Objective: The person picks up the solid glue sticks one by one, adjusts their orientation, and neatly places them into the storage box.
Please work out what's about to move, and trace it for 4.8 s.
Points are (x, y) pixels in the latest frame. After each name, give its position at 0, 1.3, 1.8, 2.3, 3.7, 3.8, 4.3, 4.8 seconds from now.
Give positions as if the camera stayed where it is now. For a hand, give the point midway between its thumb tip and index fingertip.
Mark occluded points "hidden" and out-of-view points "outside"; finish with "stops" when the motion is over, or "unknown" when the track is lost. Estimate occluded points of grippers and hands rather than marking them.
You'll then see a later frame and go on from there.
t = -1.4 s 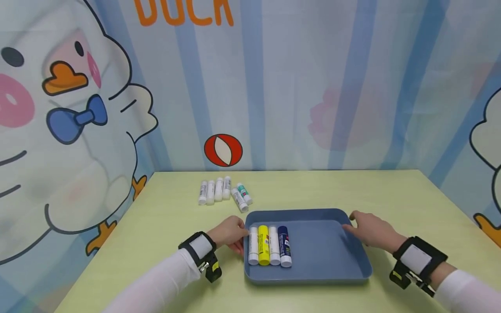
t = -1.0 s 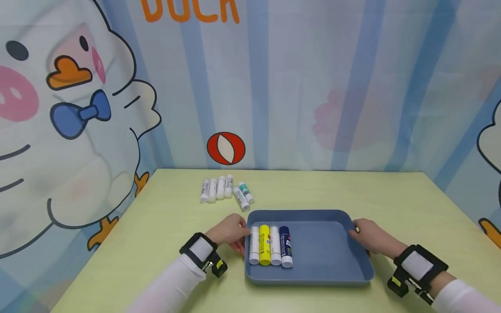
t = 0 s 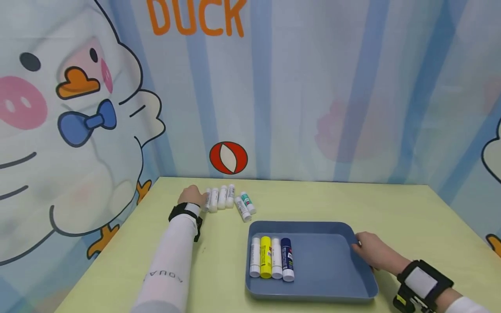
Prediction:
white glue stick: (207, 197) (198, 184) (250, 198) (308, 242) (299, 263) (298, 259) stops
left hand: (205, 194) (203, 189) (252, 187) (309, 226) (296, 241) (295, 234) (235, 190) (213, 196)

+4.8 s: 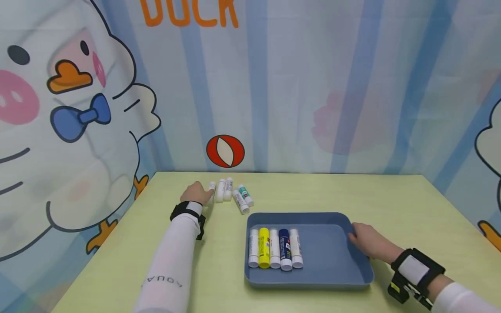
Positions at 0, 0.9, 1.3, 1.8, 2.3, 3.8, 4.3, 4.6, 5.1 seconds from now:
white glue stick: (211, 191) (209, 188) (227, 181) (264, 195) (286, 212) (341, 245) (348, 252) (350, 254) (350, 247)
left hand: (211, 190) (209, 193) (224, 188) (254, 196) (275, 208) (248, 225) stops
right hand: (343, 231) (343, 230) (342, 229) (316, 193) (289, 208) (336, 240) (336, 239) (339, 240) (349, 233)

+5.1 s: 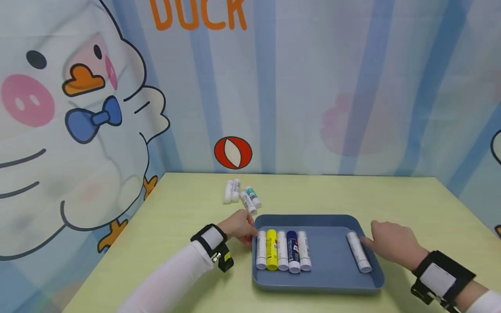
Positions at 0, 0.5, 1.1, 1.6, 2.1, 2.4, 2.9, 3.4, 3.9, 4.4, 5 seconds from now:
white glue stick: (229, 191) (229, 191) (229, 191) (229, 191) (230, 188) (227, 189) (220, 184) (243, 184) (281, 208) (294, 219) (299, 220)
left hand: (254, 226) (255, 225) (220, 188) (224, 188) (226, 192) (225, 196) (219, 191) (239, 189) (269, 205) (283, 214) (284, 213)
right hand: (358, 236) (352, 232) (352, 234) (352, 233) (352, 235) (352, 235) (352, 235) (353, 229) (317, 202) (296, 215) (301, 220)

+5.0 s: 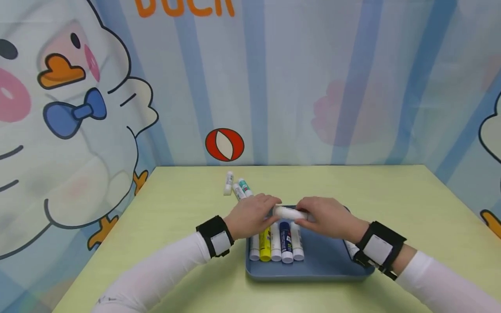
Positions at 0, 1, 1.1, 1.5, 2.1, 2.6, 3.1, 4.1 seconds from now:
white glue stick: (290, 214) (333, 232) (334, 234) (337, 239) (340, 242) stops
left hand: (276, 207) (250, 222) (250, 222) (250, 222) (250, 222) (249, 218) (223, 182) (222, 189)
right hand: (293, 214) (331, 233) (331, 236) (331, 238) (345, 222) stops

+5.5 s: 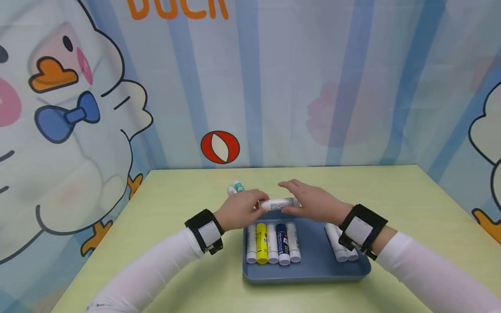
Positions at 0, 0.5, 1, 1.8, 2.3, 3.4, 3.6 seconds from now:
white glue stick: (278, 204) (282, 209) (314, 222) (324, 243) stops
left hand: (266, 202) (269, 206) (246, 217) (247, 220) (247, 221) (236, 200) (230, 192)
right hand: (278, 195) (285, 209) (313, 222) (317, 232) (323, 226) (342, 227) (342, 227)

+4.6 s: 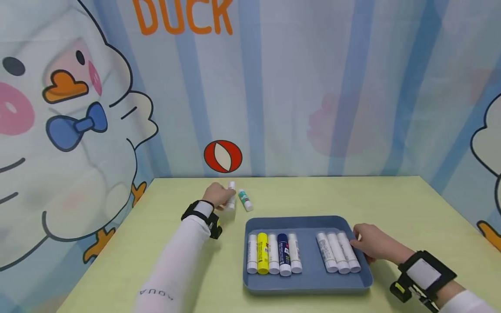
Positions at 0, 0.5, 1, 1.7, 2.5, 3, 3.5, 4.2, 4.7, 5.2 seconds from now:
white glue stick: hidden (284, 206) (297, 225) (317, 253) stops
teal and white glue stick: (246, 200) (246, 200) (246, 200) (246, 200) (246, 200) (246, 200) (246, 200) (296, 177) (292, 175) (291, 179)

